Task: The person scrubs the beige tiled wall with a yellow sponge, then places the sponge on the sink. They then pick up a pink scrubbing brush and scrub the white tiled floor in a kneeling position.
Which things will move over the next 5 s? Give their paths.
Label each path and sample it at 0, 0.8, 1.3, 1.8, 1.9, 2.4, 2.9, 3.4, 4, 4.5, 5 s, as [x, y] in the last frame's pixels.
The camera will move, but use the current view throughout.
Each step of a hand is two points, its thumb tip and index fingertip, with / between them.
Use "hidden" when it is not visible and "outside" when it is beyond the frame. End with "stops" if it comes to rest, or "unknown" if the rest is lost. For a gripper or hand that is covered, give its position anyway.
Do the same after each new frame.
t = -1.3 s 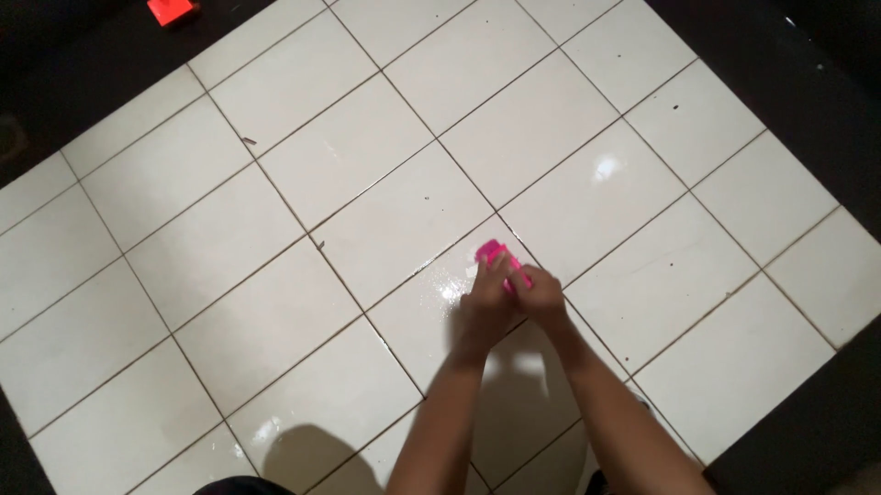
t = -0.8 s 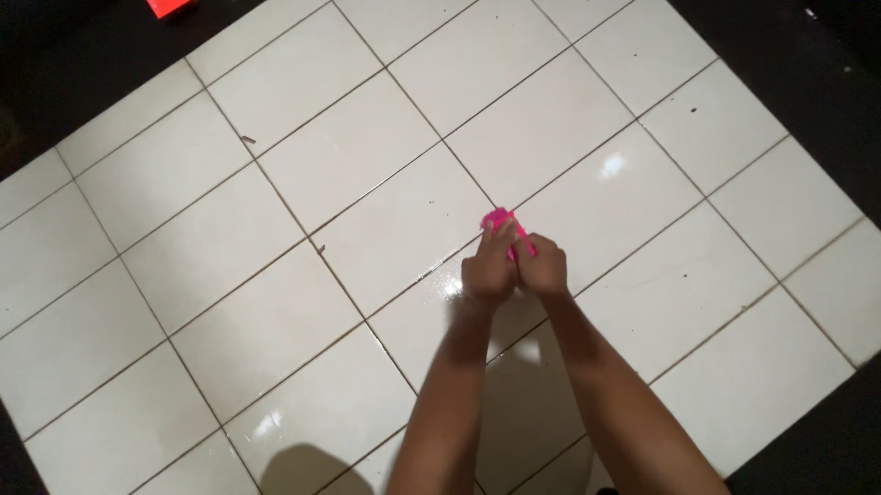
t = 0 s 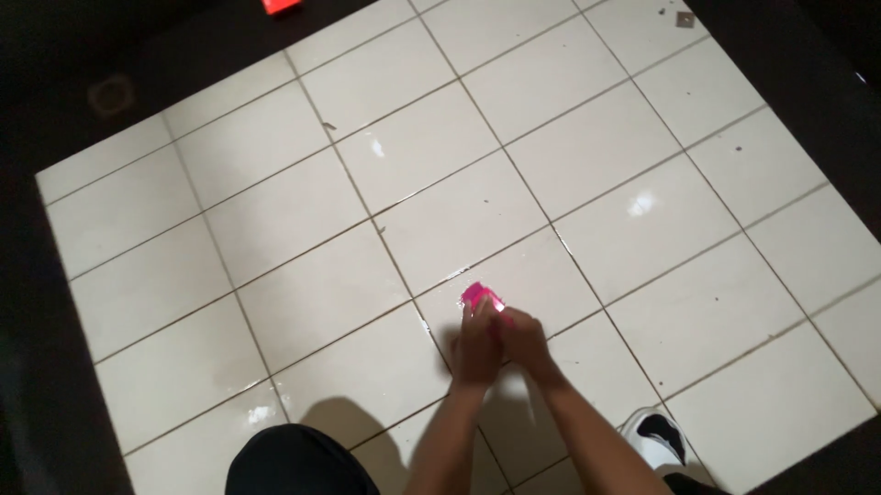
pink scrubbing brush: [486, 304] [480, 319] [485, 311] [452, 329] [446, 329] [410, 284] [404, 329] [421, 450] outside outside outside
left hand: [497, 329]/[495, 308] [490, 342]/[479, 314] [493, 325]/[487, 301] [466, 354]/[456, 330] [458, 352]/[452, 330] [414, 295]/[408, 277] [415, 342]/[397, 319] [436, 477]/[417, 444] outside outside outside
right hand: [494, 324]/[490, 317] [488, 325]/[488, 335] [495, 317]/[494, 326] [464, 338]/[468, 345] [458, 340]/[464, 346] [418, 285]/[428, 295] [416, 326]/[428, 336] [429, 451]/[447, 459] outside outside outside/[409, 490]

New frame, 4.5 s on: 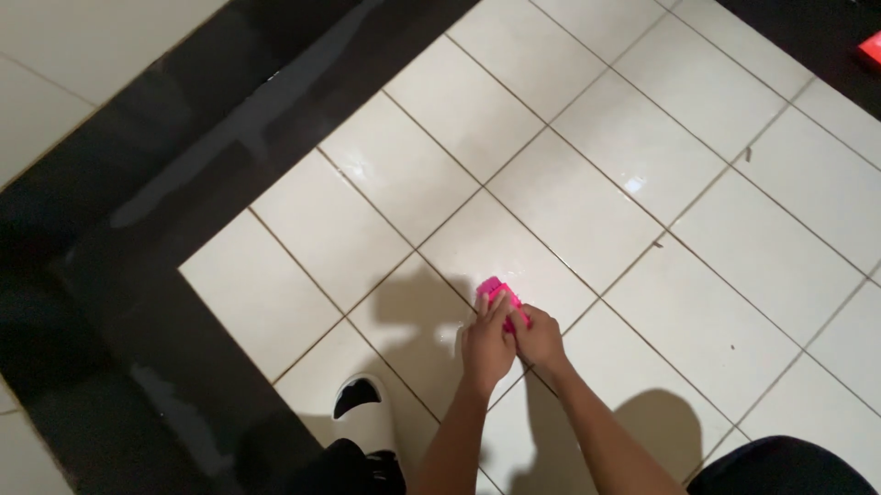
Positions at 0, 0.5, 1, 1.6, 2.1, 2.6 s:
pink scrubbing brush: [504, 302] [495, 266] [492, 275] [488, 257] [492, 266] [485, 256]
left hand: [505, 329]/[508, 294] [497, 293]/[497, 257] [498, 302]/[493, 267] [494, 281]/[489, 247] [497, 290]/[493, 255] [492, 282]/[488, 246]
right hand: [510, 309]/[511, 319] [504, 270]/[506, 282] [502, 281]/[506, 295] [497, 260]/[500, 273] [501, 273]/[503, 284] [495, 259]/[498, 273]

